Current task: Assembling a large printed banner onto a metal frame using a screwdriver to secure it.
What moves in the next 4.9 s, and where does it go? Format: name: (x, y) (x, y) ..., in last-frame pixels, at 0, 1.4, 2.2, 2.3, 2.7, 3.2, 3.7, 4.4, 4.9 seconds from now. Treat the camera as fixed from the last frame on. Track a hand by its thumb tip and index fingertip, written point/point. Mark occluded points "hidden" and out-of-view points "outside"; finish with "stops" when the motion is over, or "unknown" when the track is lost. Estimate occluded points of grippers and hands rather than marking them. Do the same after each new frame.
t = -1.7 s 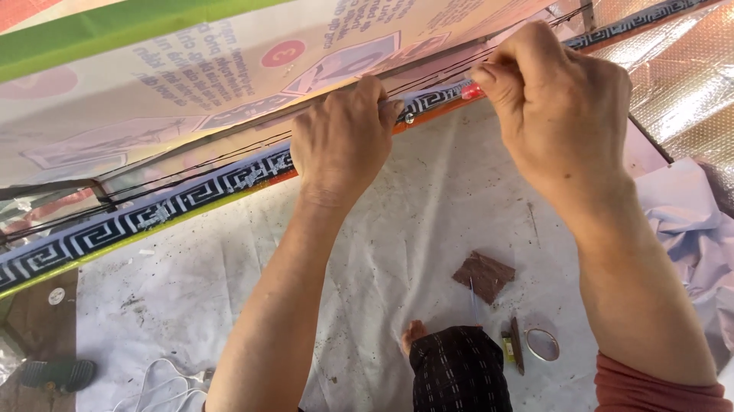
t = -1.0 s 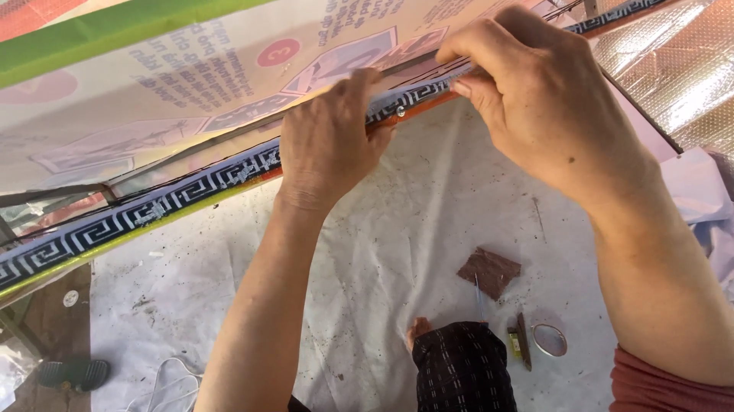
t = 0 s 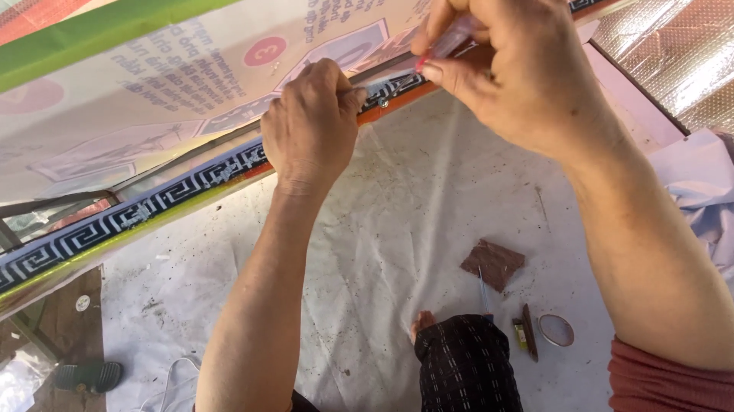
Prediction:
small screwdriver with clear and red handle: (425, 61) (437, 69) (423, 64) (427, 48) (430, 40) (419, 61) (419, 64) (416, 60) (431, 45)
left hand: (356, 88)/(340, 102) (362, 110)/(354, 74) (360, 110)/(344, 112) (356, 112)/(342, 114) (353, 114)/(343, 121) (396, 112)/(343, 122) (384, 108)/(358, 91) (379, 117)/(361, 101) (382, 117)/(357, 116)
right hand: (420, 63)/(427, 44) (451, 54)/(432, 61) (413, 48)/(419, 48) (411, 43)/(418, 44) (402, 43)/(415, 49) (407, 28)/(412, 37) (406, 37)/(427, 36) (393, 43)/(433, 50) (392, 50)/(414, 35)

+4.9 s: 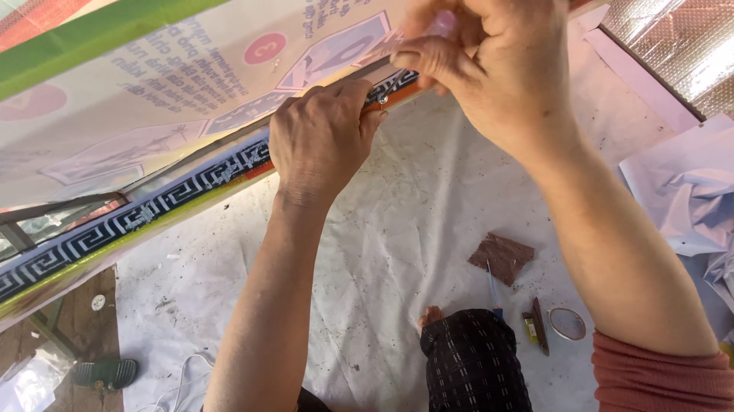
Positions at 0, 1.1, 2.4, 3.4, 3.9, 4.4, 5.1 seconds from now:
small screwdriver with clear and red handle: (427, 37) (408, 61) (414, 64) (424, 50) (417, 27) (411, 30) (417, 46)
left hand: (381, 112)/(355, 112) (383, 109)/(373, 92) (382, 118)/(384, 79) (368, 98)/(359, 114) (358, 100)/(373, 107) (351, 97)/(351, 124) (365, 85)/(375, 94)
right hand: (387, 43)/(408, 27) (404, 30)/(415, 25) (394, 45)/(412, 43) (417, 15)/(415, 26) (383, 25)/(407, 38) (380, 28)/(401, 13) (411, 27)/(407, 23)

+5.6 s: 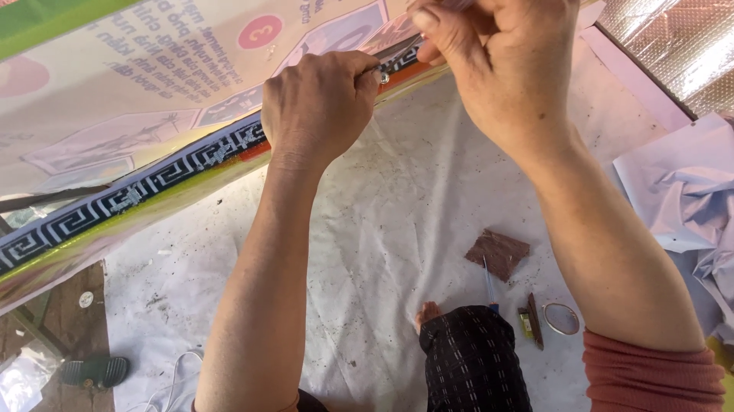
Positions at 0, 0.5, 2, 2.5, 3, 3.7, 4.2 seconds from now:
small screwdriver with clear and red handle: (427, 32) hidden hidden hidden hidden (360, 247) (328, 279)
large yellow printed banner on metal frame: (252, 132) (252, 132) (338, 100) (335, 104) (338, 105) (344, 79) (307, 69)
left hand: (360, 69)/(367, 94) (359, 68)/(361, 102) (361, 45)/(333, 42) (345, 26)/(297, 53) (335, 26)/(316, 36) (320, 10)/outside (170, 6)/(146, 9)
right hand: (420, 4)/(429, 23) outside/(446, 43) unknown

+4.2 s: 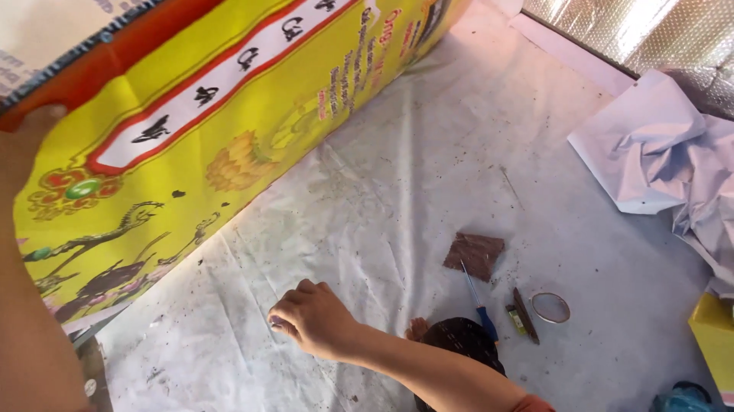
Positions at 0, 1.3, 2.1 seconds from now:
small screwdriver with clear and red handle: (278, 323) (491, 218) hidden
large yellow printed banner on metal frame: (224, 126) (352, 242) (225, 174)
left hand: (68, 107)/(48, 114) (289, 363)/(250, 361) (88, 227)/(8, 240)
right hand: (277, 325)/(275, 321) (507, 141)/(504, 178) (338, 20)/(346, 30)

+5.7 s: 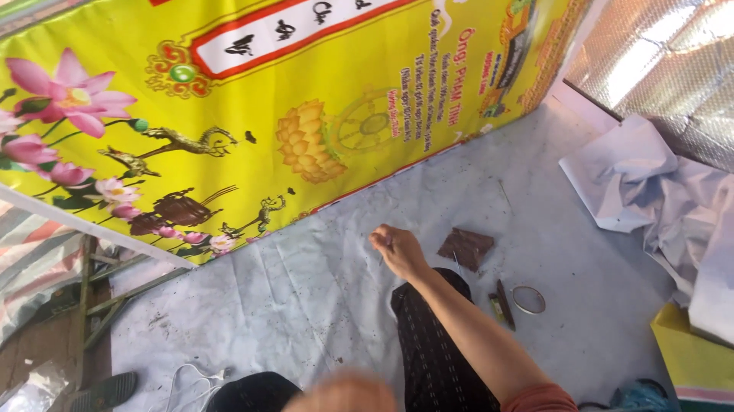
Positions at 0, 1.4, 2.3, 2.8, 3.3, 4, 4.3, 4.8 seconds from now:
small screwdriver with clear and red handle: (383, 244) (374, 253) (363, 249) (464, 183) (523, 86) outside outside outside
large yellow printed banner on metal frame: hidden hidden (304, 95) (323, 57) (350, 4) outside outside outside
right hand: (372, 234)/(376, 242) (361, 252)/(368, 258) (356, 249)/(359, 250) (474, 181)/(465, 186) (534, 76)/(524, 89) outside outside outside

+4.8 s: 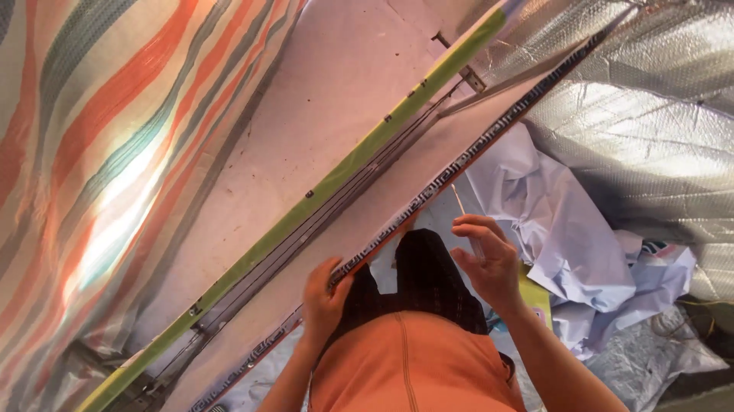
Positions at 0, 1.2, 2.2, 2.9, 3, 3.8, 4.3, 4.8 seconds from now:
small screwdriver with clear and red handle: (466, 220) (474, 84) (451, 98) hidden hidden (453, 104) (455, 75) hidden
large yellow printed banner on metal frame: (361, 223) (367, 194) (351, 200) (350, 192) (350, 194) (357, 186) (361, 176) (355, 175)
left hand: (349, 275)/(340, 258) (387, 154)/(383, 157) (416, 108)/(399, 84) (415, 111)/(406, 92) (415, 109)/(406, 92) (410, 104)/(405, 98) (402, 93)/(398, 85) (403, 97)/(399, 83)
right hand: (455, 245)/(456, 229) (457, 83)/(461, 76) (448, 73)/(446, 79) (442, 67)/(434, 74) (445, 74)/(437, 80) (460, 74)/(440, 79) (459, 50)/(434, 49) (448, 39)/(426, 40)

